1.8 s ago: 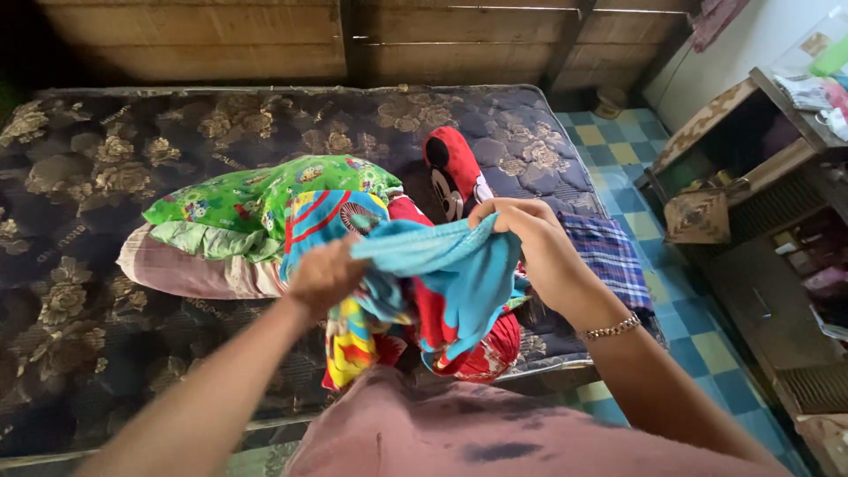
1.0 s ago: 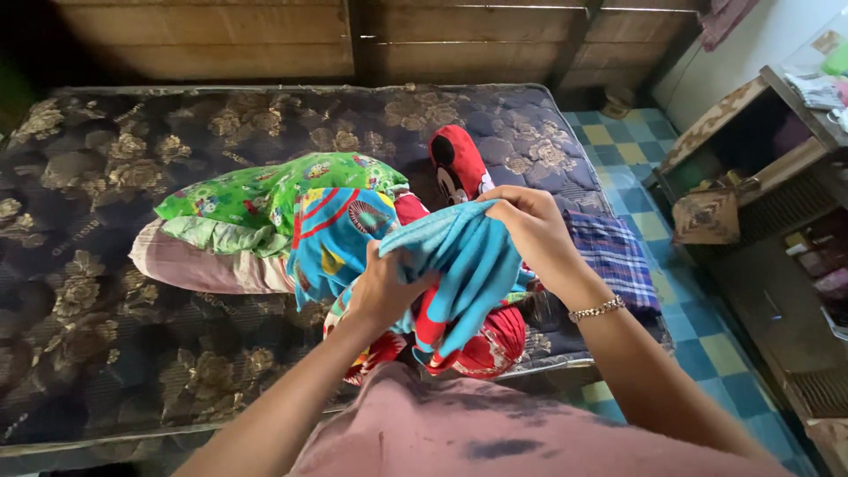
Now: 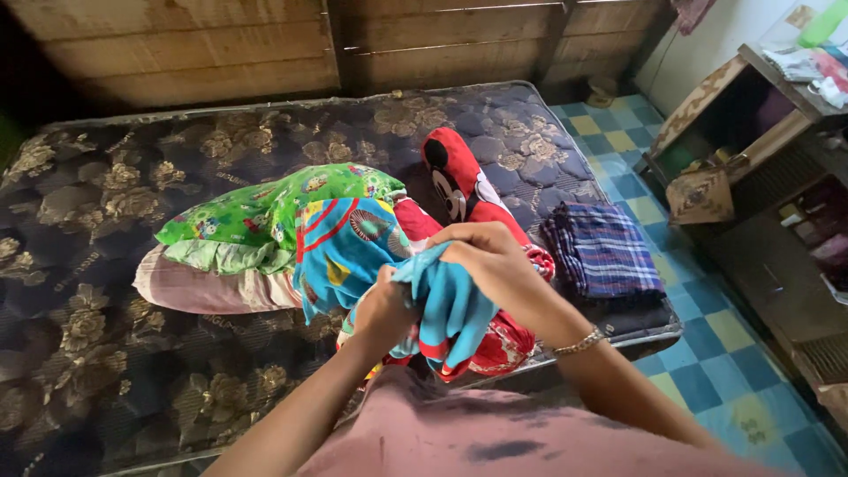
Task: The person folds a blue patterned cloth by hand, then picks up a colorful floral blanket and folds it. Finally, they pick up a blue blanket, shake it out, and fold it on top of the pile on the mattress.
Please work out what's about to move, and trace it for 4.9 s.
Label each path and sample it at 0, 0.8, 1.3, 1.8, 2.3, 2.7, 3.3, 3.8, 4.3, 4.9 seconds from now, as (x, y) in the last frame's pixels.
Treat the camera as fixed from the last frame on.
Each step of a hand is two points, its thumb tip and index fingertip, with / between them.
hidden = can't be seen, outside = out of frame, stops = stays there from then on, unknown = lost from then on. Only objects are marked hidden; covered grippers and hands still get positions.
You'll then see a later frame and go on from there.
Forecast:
blue patterned blanket: (435, 298) (430, 262) (450, 283) (471, 282) (443, 287) (442, 287) (437, 286) (408, 279) (453, 316) (377, 286)
left hand: (425, 304)/(403, 282) (340, 239)/(338, 221) (411, 304)/(395, 302) (434, 310)/(431, 284) (514, 308)/(493, 282) (516, 299)/(500, 282) (511, 284)/(498, 266) (488, 286)/(479, 262) (451, 282)/(457, 281) (461, 292)/(441, 287)
right hand: (447, 256)/(430, 256) (529, 208)/(520, 186) (559, 247)/(546, 238) (547, 256)/(533, 249) (537, 275)/(519, 275) (539, 272)/(520, 271) (530, 261)/(512, 260) (509, 253)/(490, 251) (486, 266)/(465, 262) (475, 257)/(455, 253)

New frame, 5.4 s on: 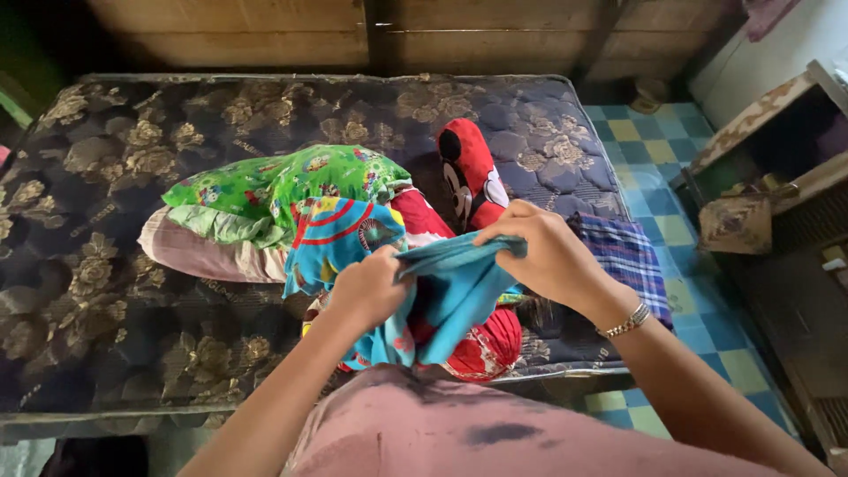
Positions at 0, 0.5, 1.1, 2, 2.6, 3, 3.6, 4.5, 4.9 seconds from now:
blue patterned blanket: (421, 285) (429, 271) (454, 252) (469, 279) (464, 269) (441, 273) (402, 278) (429, 280) (450, 283)
left hand: (412, 277)/(404, 273) (396, 284)/(401, 276) (329, 252)/(318, 241) (393, 302)/(398, 278) (361, 307)/(348, 271) (333, 314)/(348, 273) (304, 304)/(300, 261) (333, 328)/(333, 289) (344, 316)/(343, 294)
right hand: (503, 256)/(481, 242) (530, 217)/(518, 216) (603, 179)/(586, 173) (602, 235)/(600, 217) (609, 221)/(599, 207) (596, 231)/(587, 216) (550, 249)/(543, 237) (573, 248)/(559, 231) (595, 243)/(580, 229)

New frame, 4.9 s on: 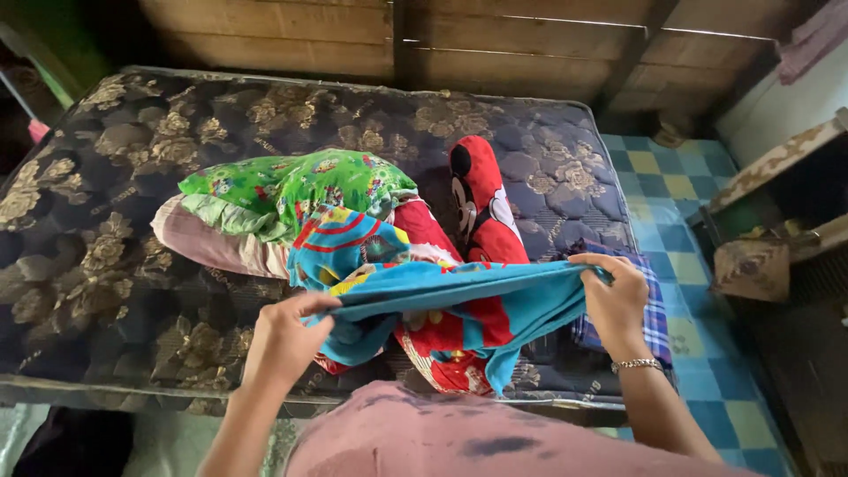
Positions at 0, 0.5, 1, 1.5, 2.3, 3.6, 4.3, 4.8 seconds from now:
blue patterned blanket: (437, 298) (435, 304) (419, 287) (422, 286) (426, 291) (448, 310) (444, 287) (437, 271)
left hand: (328, 318)/(330, 296) (396, 314)/(398, 297) (416, 314)/(421, 296) (420, 313)/(422, 296) (443, 336)/(430, 322) (433, 287)/(424, 272) (387, 289)/(404, 279) (296, 202)/(290, 204)
right hand: (588, 275)/(575, 258) (529, 280)/(542, 235) (444, 314)/(439, 294) (449, 310)/(449, 296) (457, 303)/(458, 300) (450, 277)/(454, 258) (460, 241)/(458, 234) (488, 223)/(483, 217)

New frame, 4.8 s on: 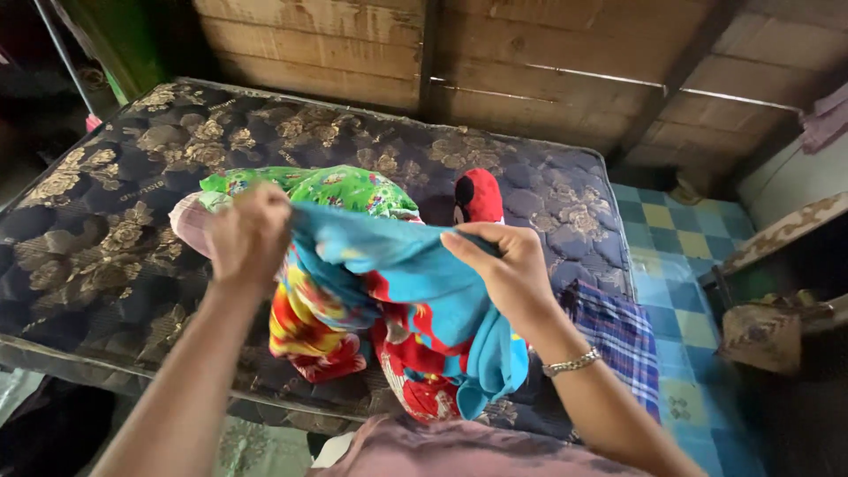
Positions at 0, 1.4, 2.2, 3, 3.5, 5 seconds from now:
blue patterned blanket: (404, 285) (393, 273) (308, 287) (330, 319) (379, 307) (345, 286)
left hand: (286, 208)/(281, 209) (290, 215)/(280, 196) (184, 178)/(186, 187) (270, 342)/(285, 319) (308, 322)/(310, 301) (275, 269)/(274, 250)
right hand: (448, 242)/(448, 238) (448, 234)/(442, 237) (342, 293)/(359, 308) (427, 293)/(442, 296) (469, 292)/(478, 297) (430, 256)/(435, 264)

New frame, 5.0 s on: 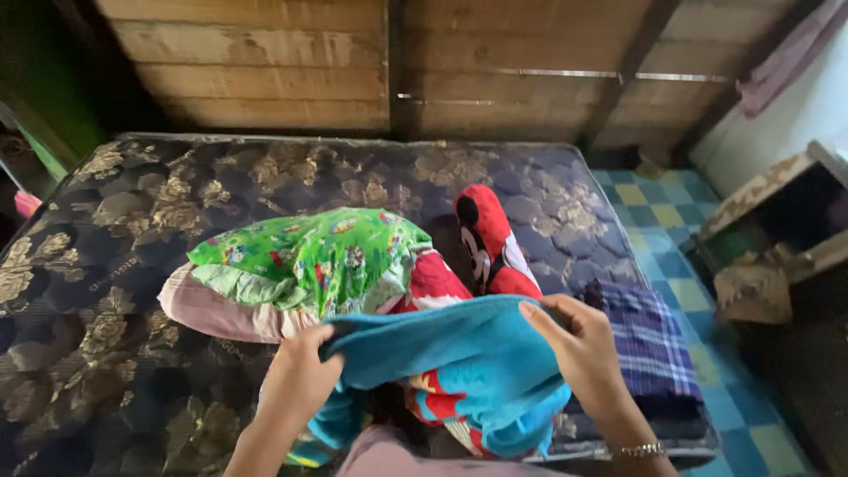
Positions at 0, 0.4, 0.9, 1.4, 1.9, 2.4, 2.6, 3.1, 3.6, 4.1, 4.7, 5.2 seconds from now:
blue patterned blanket: (431, 358) (498, 360) (550, 348) (532, 364) (504, 354) (446, 373) (429, 382) (409, 383) (435, 364) (443, 358) (466, 349) (481, 364)
left hand: (340, 352)/(330, 328) (394, 374)/(387, 352) (401, 368)/(360, 343) (336, 381)/(319, 376) (324, 374)/(314, 369) (441, 354)/(446, 330) (422, 364)/(414, 344) (377, 374)/(369, 334) (302, 390)/(289, 382) (293, 397)/(296, 386) (295, 381)/(284, 365) (435, 350)/(425, 343)
right hand: (526, 310)/(527, 316) (653, 275)/(638, 280) (679, 267)/(667, 271) (681, 250)/(674, 254) (650, 235)/(647, 227) (448, 361)/(436, 310) (445, 361)/(451, 339) (435, 359)/(438, 345) (494, 299)/(494, 294) (518, 279)/(518, 274) (595, 240)/(600, 238) (524, 328)/(522, 295)

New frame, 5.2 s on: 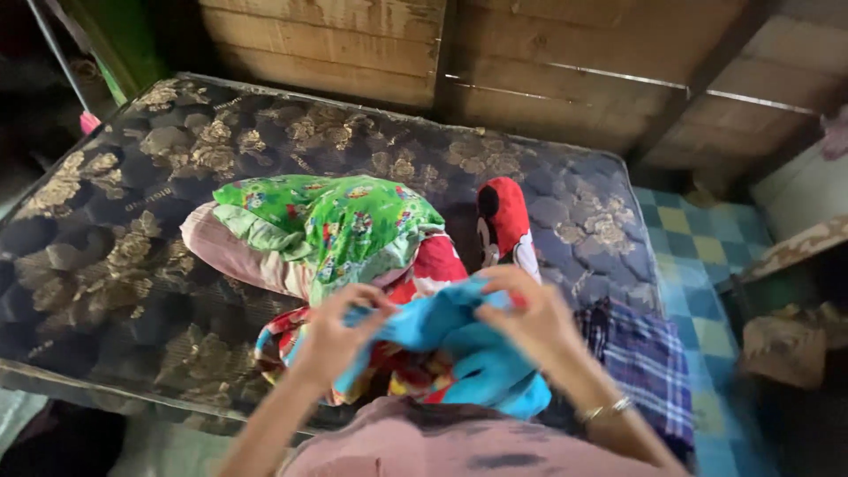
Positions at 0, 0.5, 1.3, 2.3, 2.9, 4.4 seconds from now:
blue patterned blanket: (431, 338) (484, 384) (493, 376) (452, 345) (371, 334) (426, 351)
left hand: (388, 314)/(382, 307) (513, 350)/(495, 303) (499, 310)/(477, 308) (472, 287)/(456, 279) (414, 302)/(407, 293) (440, 292)/(437, 256)
right hand: (482, 313)/(487, 282) (495, 335)/(485, 315) (497, 329)/(489, 301) (463, 294)/(467, 286) (409, 303)/(417, 294) (454, 287)/(452, 277)

